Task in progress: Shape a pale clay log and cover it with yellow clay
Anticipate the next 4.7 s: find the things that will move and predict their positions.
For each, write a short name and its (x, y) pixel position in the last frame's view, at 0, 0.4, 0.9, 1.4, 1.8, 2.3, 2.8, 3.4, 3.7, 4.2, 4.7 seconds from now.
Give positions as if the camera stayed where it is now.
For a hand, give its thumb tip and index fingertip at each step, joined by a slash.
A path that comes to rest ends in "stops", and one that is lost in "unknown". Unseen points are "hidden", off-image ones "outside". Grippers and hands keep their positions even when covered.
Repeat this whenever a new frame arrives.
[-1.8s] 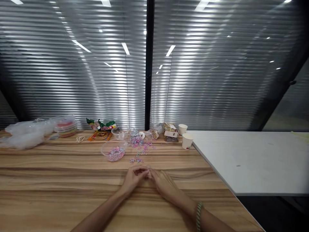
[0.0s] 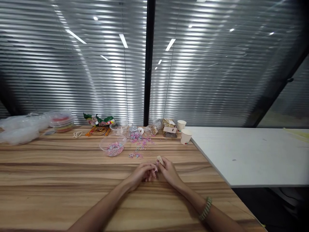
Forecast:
pale clay log: (160, 160) (155, 160) (154, 167) (153, 167) (153, 167) (156, 163) (159, 162) (154, 167) (155, 169) (152, 167) (157, 170)
left hand: (155, 167)/(157, 172) (151, 163)/(151, 156) (156, 170)/(155, 161) (156, 170)/(155, 162) (156, 171)/(155, 162) (157, 168)/(159, 173) (159, 171)/(161, 179) (150, 161)/(151, 163) (154, 163)/(155, 167) (146, 157)/(146, 156) (155, 168)/(155, 166)
right hand: (156, 162)/(157, 165) (158, 163)/(153, 164) (155, 169)/(151, 173) (157, 170)/(150, 168) (157, 170)/(153, 170) (159, 166)/(155, 168) (160, 162)/(160, 172) (158, 169)/(153, 168) (158, 171)/(152, 168) (157, 171)/(150, 168) (156, 171)/(155, 166)

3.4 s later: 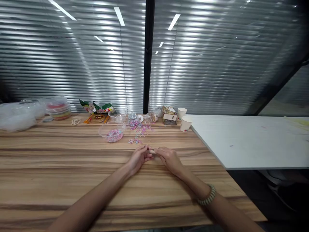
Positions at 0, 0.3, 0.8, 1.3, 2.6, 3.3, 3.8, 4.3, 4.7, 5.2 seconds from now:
pale clay log: (153, 152) (154, 154) (151, 152) (156, 154) (165, 145) (160, 150) (160, 149) (162, 146) (159, 148) (154, 151)
left hand: (149, 146)/(150, 149) (153, 148)/(154, 152) (145, 142)/(145, 142) (154, 153)/(154, 151) (142, 148)/(142, 149) (153, 152)/(152, 156) (156, 155)/(155, 158) (159, 156)/(157, 159) (153, 150)/(156, 148) (153, 153)/(153, 145)
right hand: (157, 154)/(152, 153) (157, 156)/(151, 153) (155, 155)/(149, 153) (154, 156)/(153, 151) (160, 148)/(160, 146) (154, 154)/(153, 154) (156, 152)/(155, 153) (159, 149)/(159, 150) (155, 151)/(153, 152) (156, 151)/(156, 159)

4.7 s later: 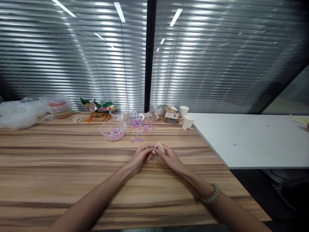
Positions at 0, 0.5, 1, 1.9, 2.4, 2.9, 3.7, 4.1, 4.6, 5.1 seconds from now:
pale clay log: (160, 147) (156, 150) (155, 153) (159, 146) (153, 152) (154, 152) (167, 145) (164, 148) (164, 147) (164, 145)
left hand: (154, 148)/(158, 147) (155, 152)/(155, 144) (156, 154)/(157, 153) (158, 153)/(159, 155) (153, 147)/(153, 151) (153, 146)/(156, 150) (133, 140)/(134, 139) (134, 139)/(134, 140) (136, 139)/(137, 139) (137, 138)/(137, 137)
right hand: (157, 150)/(154, 150) (158, 150)/(158, 158) (158, 153)/(156, 163) (160, 148)/(162, 157) (158, 154)/(154, 155) (160, 154)/(156, 153) (165, 143)/(164, 147) (163, 145)/(163, 149) (162, 146)/(164, 152) (163, 145)/(163, 148)

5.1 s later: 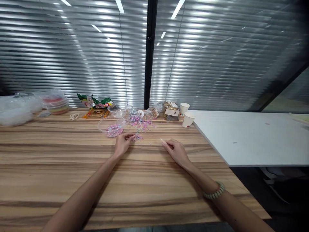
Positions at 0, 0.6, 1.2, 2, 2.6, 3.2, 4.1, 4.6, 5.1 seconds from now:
pale clay log: (164, 142) (160, 141) (160, 141) (160, 142) (155, 147) (156, 146) stops
left hand: (136, 136)/(136, 135) (152, 147)/(153, 146) (157, 152)/(157, 153) (149, 148)/(150, 150) (153, 149)/(154, 145) (154, 147)/(154, 145) (153, 147)/(154, 144) (152, 146)/(155, 143) (153, 147)/(152, 144)
right hand: (164, 143)/(162, 146) (159, 150)/(157, 146) (159, 151)/(158, 152) (165, 146)/(164, 144) (161, 149)/(159, 148) (160, 148)/(160, 146) (161, 148)/(161, 145) stops

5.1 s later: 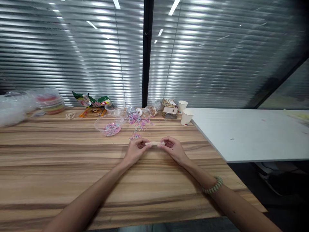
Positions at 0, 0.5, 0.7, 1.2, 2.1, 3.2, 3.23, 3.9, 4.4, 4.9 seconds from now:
yellow clay piece: hidden hidden hidden hidden (241, 127) (241, 127) (241, 127) (226, 129) (229, 132) (203, 131)
right hand: (159, 147)/(161, 143) (159, 146)/(159, 142) (159, 146)/(159, 142) (160, 145)/(159, 142) (160, 144)/(159, 142) (165, 143)/(161, 136) (168, 141)/(165, 135) (230, 131)/(221, 127) (233, 133)/(228, 133) (202, 126)/(201, 124)

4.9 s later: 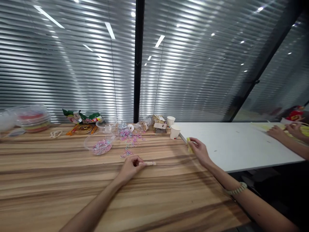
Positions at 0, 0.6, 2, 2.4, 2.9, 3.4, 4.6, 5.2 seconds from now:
yellow clay piece: (189, 145) (152, 160) (154, 159) (155, 164) (156, 163) (156, 161) (148, 168) (154, 161)
left hand: (146, 163)/(143, 165) (147, 166)/(148, 159) (136, 159)/(136, 160) (147, 164)/(146, 167) (149, 166)/(149, 168) (152, 167)/(151, 173) (150, 169)/(150, 160) (152, 168)/(154, 167)
right hand: (189, 141)/(188, 138) (151, 157)/(150, 155) (153, 162)/(151, 162) (149, 168)/(149, 167) (150, 166)/(150, 167) (152, 163)/(152, 165) (152, 168)/(146, 167) (155, 160)/(152, 160)

